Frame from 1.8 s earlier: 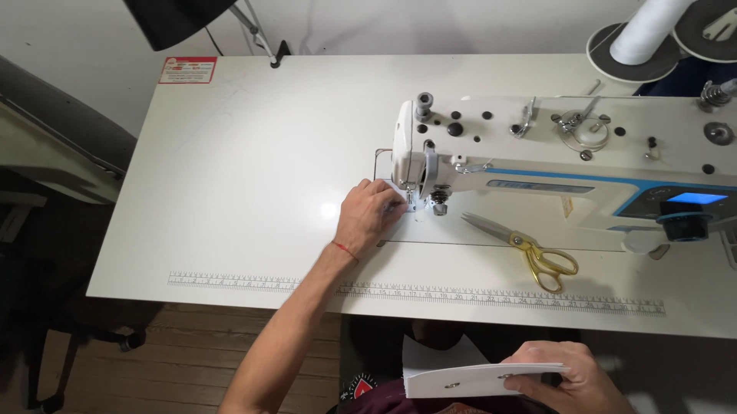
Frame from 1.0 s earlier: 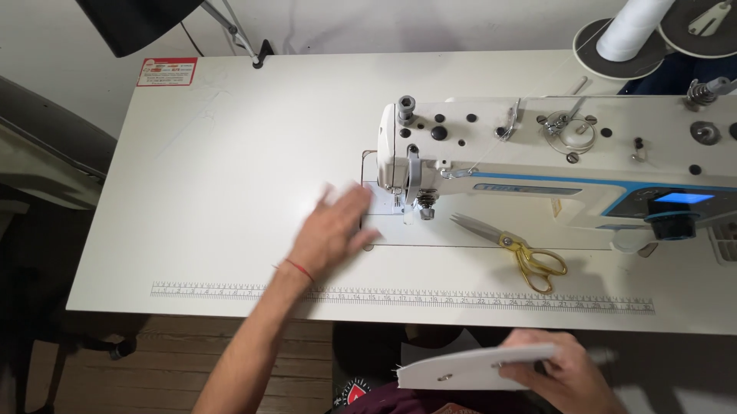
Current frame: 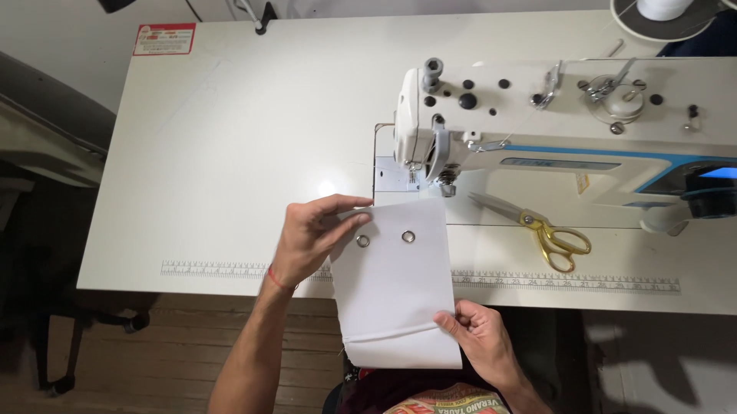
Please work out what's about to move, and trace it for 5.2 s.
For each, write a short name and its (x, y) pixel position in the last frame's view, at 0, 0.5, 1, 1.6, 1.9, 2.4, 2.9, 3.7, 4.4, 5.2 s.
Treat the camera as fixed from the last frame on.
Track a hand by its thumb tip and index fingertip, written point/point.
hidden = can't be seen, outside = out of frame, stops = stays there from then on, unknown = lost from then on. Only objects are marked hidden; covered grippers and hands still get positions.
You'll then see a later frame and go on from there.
white fabric strip with two eyelets: (396, 297) (397, 310) (392, 318) (387, 316) (387, 316) (385, 316) (385, 294) (382, 294) (380, 294) (372, 277)
left hand: (366, 224)/(370, 201) (380, 236)/(390, 217) (431, 306)/(432, 235) (430, 298)/(424, 222) (429, 299)/(423, 223) (427, 298)/(423, 224) (411, 260)/(413, 209) (403, 255)/(418, 217) (400, 255)/(421, 218) (392, 233)/(412, 198)
right hand: (437, 315)/(444, 322) (434, 319)/(464, 339) (428, 329)/(425, 338) (436, 330)/(427, 341) (431, 331)/(441, 318) (432, 319)/(427, 311) (416, 303)/(426, 277) (426, 296)/(403, 267) (425, 305)/(415, 282) (416, 286)/(406, 263)

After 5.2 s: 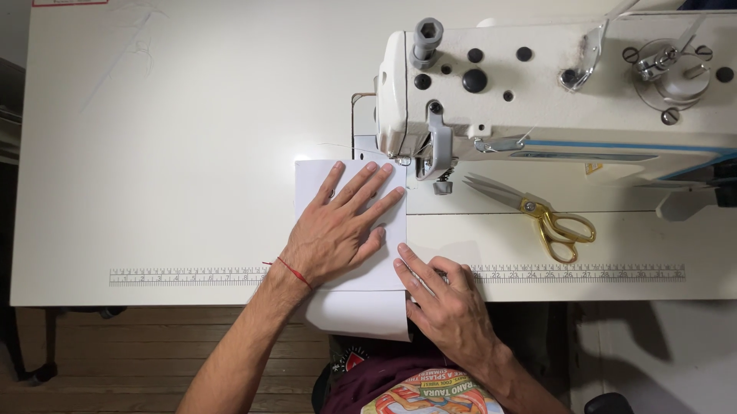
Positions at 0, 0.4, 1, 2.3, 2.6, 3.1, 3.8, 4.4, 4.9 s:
white fabric strip with two eyelets: (359, 279) (360, 278) (357, 275) (350, 276) (348, 276) (348, 273) (349, 274) (350, 257) (350, 240)
left hand: (381, 228)/(403, 188) (382, 225)/(404, 185) (381, 223)/(402, 182) (399, 267)/(395, 174) (397, 264)/(393, 173) (395, 265)/(394, 171) (396, 263)/(391, 167) (397, 248)/(392, 151) (396, 234)/(386, 140)
right hand: (408, 285)/(397, 263) (408, 286)/(397, 259) (408, 285)/(396, 257) (628, 226)/(662, 209) (627, 229)/(677, 205) (629, 221)/(641, 207) (416, 307)/(424, 280) (395, 301)/(399, 273) (388, 294)/(399, 257)

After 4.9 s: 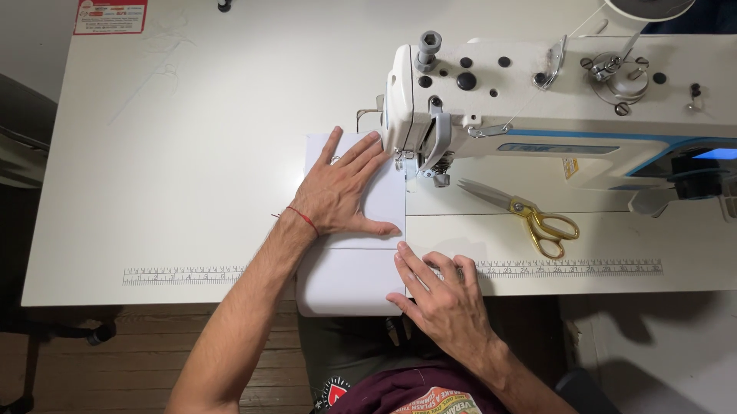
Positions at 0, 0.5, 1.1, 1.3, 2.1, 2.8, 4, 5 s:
white fabric strip with two eyelets: (354, 240) (354, 231) (355, 220) (355, 226) (353, 214) (352, 207) (355, 192) (351, 188)
left hand: (395, 235)/(386, 151) (396, 226)/(382, 144) (397, 212)/(390, 129) (395, 218)/(389, 150) (395, 204)/(392, 128) (392, 189)/(388, 116) (392, 166)/(393, 89) (342, 118)/(306, 65)
right hand: (389, 291)/(399, 254) (391, 298)/(396, 267) (390, 301)/(396, 270) (390, 298)/(397, 267) (388, 295)/(399, 261) (557, 227)/(596, 203) (585, 224)/(621, 205) (541, 247)/(548, 222)

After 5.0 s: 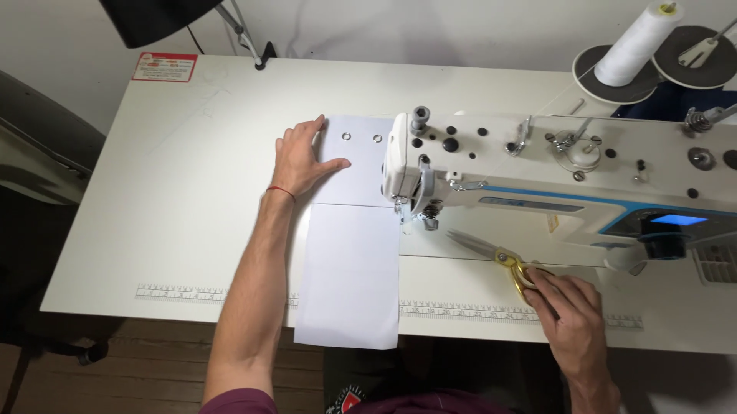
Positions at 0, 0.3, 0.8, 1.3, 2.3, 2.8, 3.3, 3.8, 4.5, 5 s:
white fabric strip with two eyelets: (354, 228) (354, 226) (281, 244) (256, 268) outside outside outside outside (192, 275) (172, 281)
gold-handled scissors: (509, 260) (527, 277) (444, 343) (328, 266) (334, 253) outside (279, 356) (303, 339) (381, 358) (356, 361)
left hand: (351, 165)/(324, 119) (352, 157)/(325, 162) (231, 200)/(223, 199) (210, 246)/(202, 254) (116, 413)/(123, 384) (59, 408)/(86, 369) (73, 412)/(88, 401) outside (227, 350)/(225, 320) (285, 324)/(288, 311)
right hand: (526, 296)/(532, 272) (545, 318)/(552, 276) (457, 374)/(439, 369) (340, 275)/(345, 295) (282, 285)/(311, 267) outside (289, 394)/(306, 386) (319, 354)/(322, 374) (393, 370)/(404, 384) (374, 377)/(392, 400)

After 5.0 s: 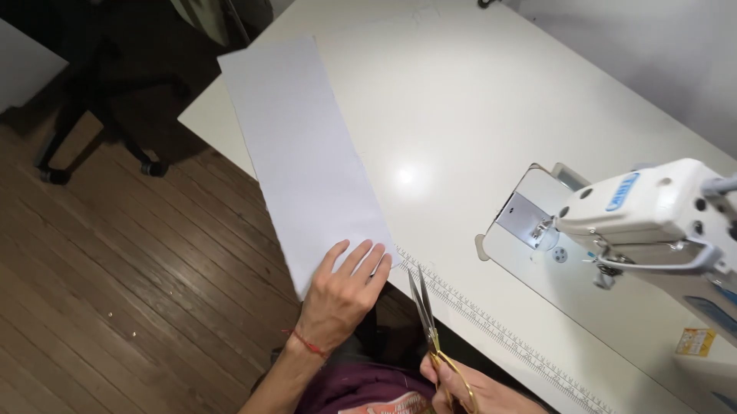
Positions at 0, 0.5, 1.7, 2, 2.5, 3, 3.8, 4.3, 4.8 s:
white fabric strip with two eyelets: (305, 161) (307, 166) (313, 174) (316, 180) (324, 185) (330, 193) (337, 200) (338, 209) (341, 217)
gold-handled scissors: (433, 340) (409, 319) (409, 322) (408, 328) (405, 329) (410, 328) (410, 314) (408, 307) (405, 300)
left hand: (379, 263)/(389, 254) (378, 262)/(380, 266) (379, 285)/(385, 285) (379, 297)/(386, 296) (383, 297)/(387, 290) (383, 308)/(392, 306) (386, 329)/(395, 324) (389, 337)/(389, 338) (383, 351)/(391, 348)
right hand: (435, 362)/(432, 388) (404, 349)/(412, 367) (405, 352)/(412, 372) (401, 359)/(410, 376) (396, 360)/(405, 380) (400, 355)/(403, 375) (400, 340)/(381, 339) (396, 329)/(388, 346) (394, 323)/(386, 340)

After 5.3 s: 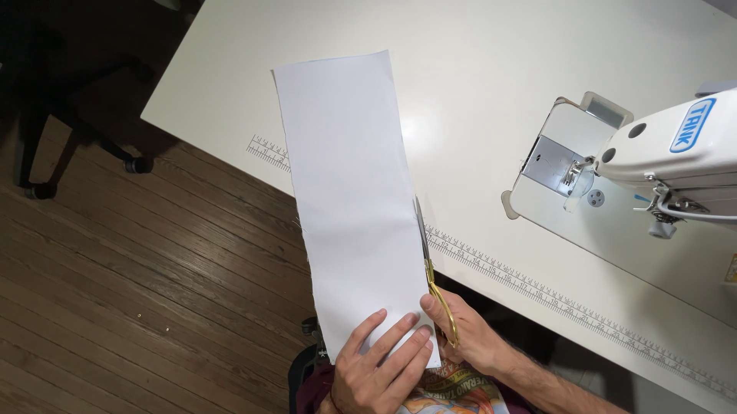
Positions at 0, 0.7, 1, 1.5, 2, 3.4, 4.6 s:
white fabric strip with two eyelets: (355, 213) (305, 173) (285, 164) (290, 170) (105, 401) outside outside
gold-handled scissors: (430, 270) (496, 240) (473, 174) (518, 185) (485, 203) hidden hidden
left hand: (422, 354)/(429, 346) (356, 304)/(361, 294) (337, 292)/(349, 276) (380, 260)/(387, 251) outside outside outside
right hand: (420, 295)/(418, 313) (502, 275)/(471, 279) (462, 208)/(432, 203) (514, 229)/(517, 205) (481, 250)/(489, 203) outside outside

